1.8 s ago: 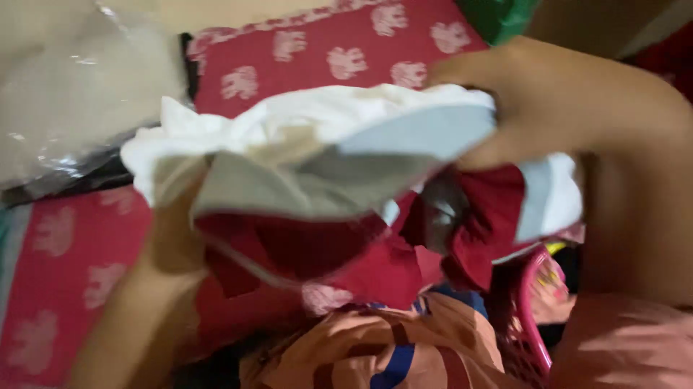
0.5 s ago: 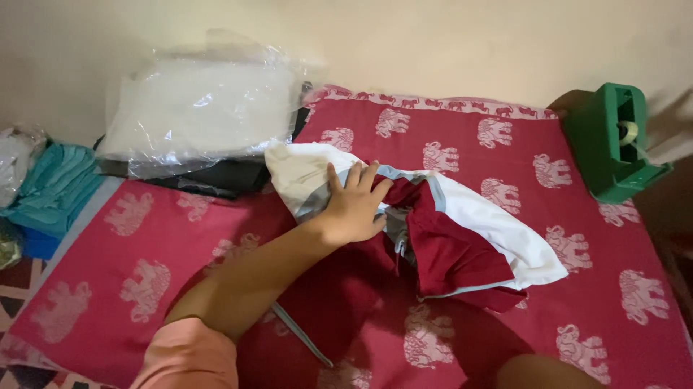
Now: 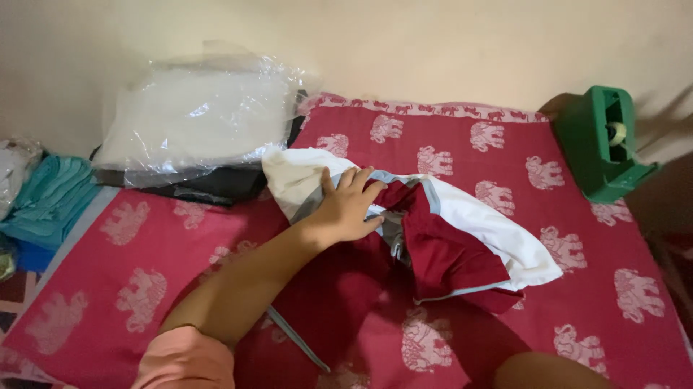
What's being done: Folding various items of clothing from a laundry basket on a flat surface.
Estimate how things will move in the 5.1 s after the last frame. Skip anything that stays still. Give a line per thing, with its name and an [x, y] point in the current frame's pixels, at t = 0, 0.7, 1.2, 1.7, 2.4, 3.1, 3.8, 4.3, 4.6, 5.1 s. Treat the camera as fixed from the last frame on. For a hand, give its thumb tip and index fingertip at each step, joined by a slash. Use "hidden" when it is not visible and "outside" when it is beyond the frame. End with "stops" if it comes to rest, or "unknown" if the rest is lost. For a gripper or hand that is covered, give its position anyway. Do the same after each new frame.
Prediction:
white and maroon polo shirt: [417, 236] [411, 239] [390, 233] [421, 210] [442, 216] [468, 232] [396, 263] [395, 241] [385, 258] [373, 178]
left hand: [379, 220]/[380, 186] [367, 202]/[375, 179] [358, 176]/[364, 167] [317, 168]/[315, 150] [340, 211]/[347, 197] [400, 308]/[402, 273] [364, 207]/[375, 158] [358, 189]/[357, 187] [378, 210]/[348, 123] [367, 185]/[339, 120]

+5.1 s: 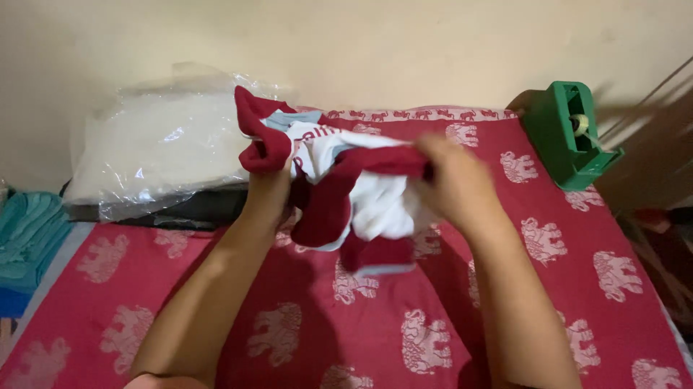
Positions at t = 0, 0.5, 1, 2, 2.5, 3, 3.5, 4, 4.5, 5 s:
white and maroon polo shirt: [341, 178] [355, 206] [346, 209] [354, 210] [355, 224] [352, 238] [351, 244] [358, 253] [367, 255] [369, 248]
left hand: [337, 186]/[304, 124] [309, 183]/[277, 142] [261, 173]/[266, 126] [323, 252]/[281, 246] [184, 363]/[184, 357] [290, 351]/[302, 318] [314, 325]/[323, 311] [281, 382]/[290, 354] [292, 212]/[294, 193] [358, 163]/[339, 134]
right hand: [418, 187]/[410, 152] [426, 217]/[432, 185] [429, 193]/[446, 166] [517, 212]/[534, 219] [557, 204]/[555, 205] [475, 256]/[465, 243] [467, 280]/[458, 251] outside/[557, 356] [527, 280]/[530, 247] [505, 241]/[504, 224]

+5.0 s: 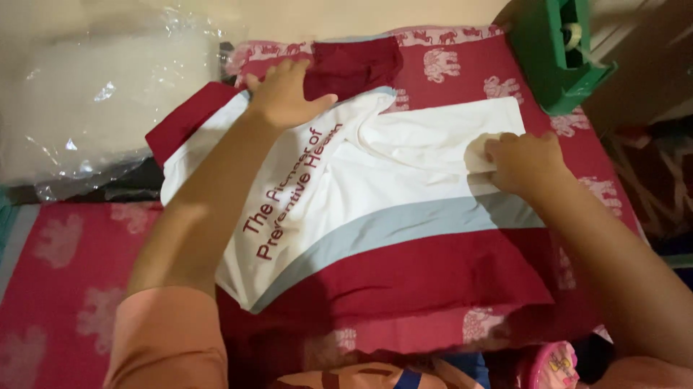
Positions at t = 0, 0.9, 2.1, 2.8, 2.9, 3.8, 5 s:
white and maroon polo shirt: [352, 194] [354, 182] [363, 180] [360, 182] [355, 183] [331, 188] [343, 193]
left hand: [330, 100]/[306, 66] [251, 45]/[229, 27] [215, 26]/[198, 10] outside [194, 49]/[169, 18] [142, 270]/[145, 267] [115, 341]/[127, 325]
right hand: [498, 173]/[496, 155] [491, 50]/[524, 7] [535, 68]/[541, 64] [506, 76]/[523, 71] [504, 76]/[523, 71] [501, 80]/[528, 64] [598, 225]/[627, 211]

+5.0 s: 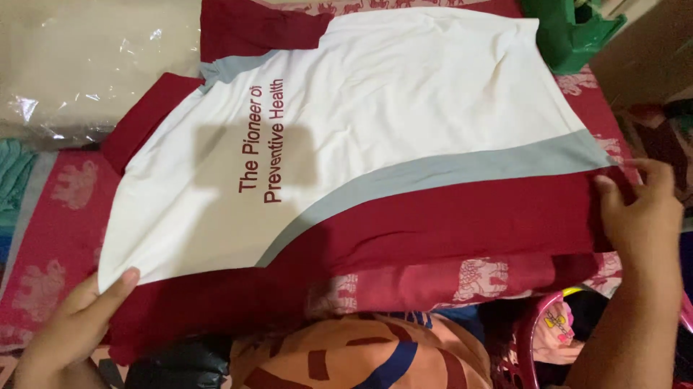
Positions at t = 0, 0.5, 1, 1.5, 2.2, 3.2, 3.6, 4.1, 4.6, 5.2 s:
left hand: [129, 281]/[139, 269] [140, 226]/[120, 225] [264, 17]/outside [256, 25]/[251, 27] [255, 50]/[249, 46] outside [162, 88]/[140, 69] [84, 45]/[77, 42] [104, 102]/[89, 113] [157, 66]/[140, 54]
right hand: [599, 185]/[630, 169] [574, 168]/[601, 147] [465, 47]/[474, 24] [454, 35]/[464, 22] stops

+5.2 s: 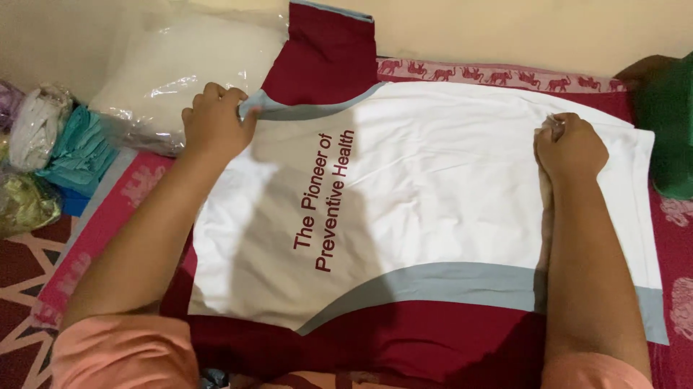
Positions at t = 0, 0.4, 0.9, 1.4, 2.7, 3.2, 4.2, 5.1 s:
white and maroon polo shirt: [406, 221] [409, 224] [406, 222] [408, 221] [413, 241] [414, 246] [405, 227] [405, 219]
left hand: [252, 113]/[241, 99] [246, 105]/[237, 96] [309, 148]/[292, 112] [353, 208]/[351, 160] [284, 325]/[282, 261] [327, 234]/[334, 192] [403, 93]/[402, 92] [439, 126]/[442, 99]
right hand: [546, 132]/[559, 122] [550, 135]/[562, 122] [554, 132]/[565, 116] [490, 195]/[487, 166] [635, 376]/[655, 337] [655, 255]/[664, 229] [591, 106]/[603, 103] [493, 105]/[528, 70]

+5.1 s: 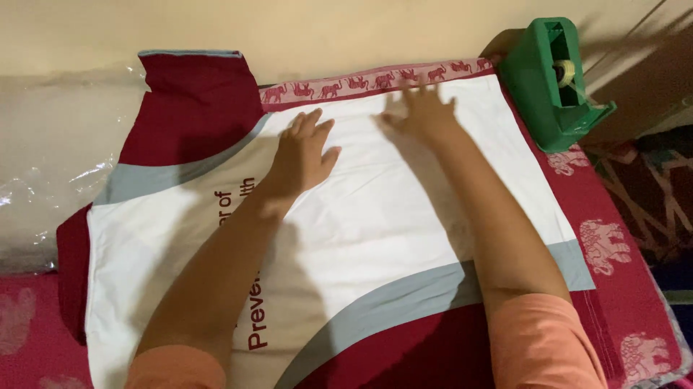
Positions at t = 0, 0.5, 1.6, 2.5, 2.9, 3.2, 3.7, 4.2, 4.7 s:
left hand: [335, 149]/[329, 122] [315, 141]/[309, 114] [338, 161]/[314, 123] [324, 157]/[305, 125] [323, 157]/[304, 125] [327, 158]/[305, 122] [320, 153]/[306, 125] [230, 162]/[230, 132] [280, 211]/[283, 178]
right hand: [375, 121]/[395, 82] [401, 110]/[404, 89] [414, 115]/[439, 84] [459, 100]/[459, 86] [437, 111]/[446, 98] [451, 96]/[468, 83] [344, 142]/[343, 117] stops

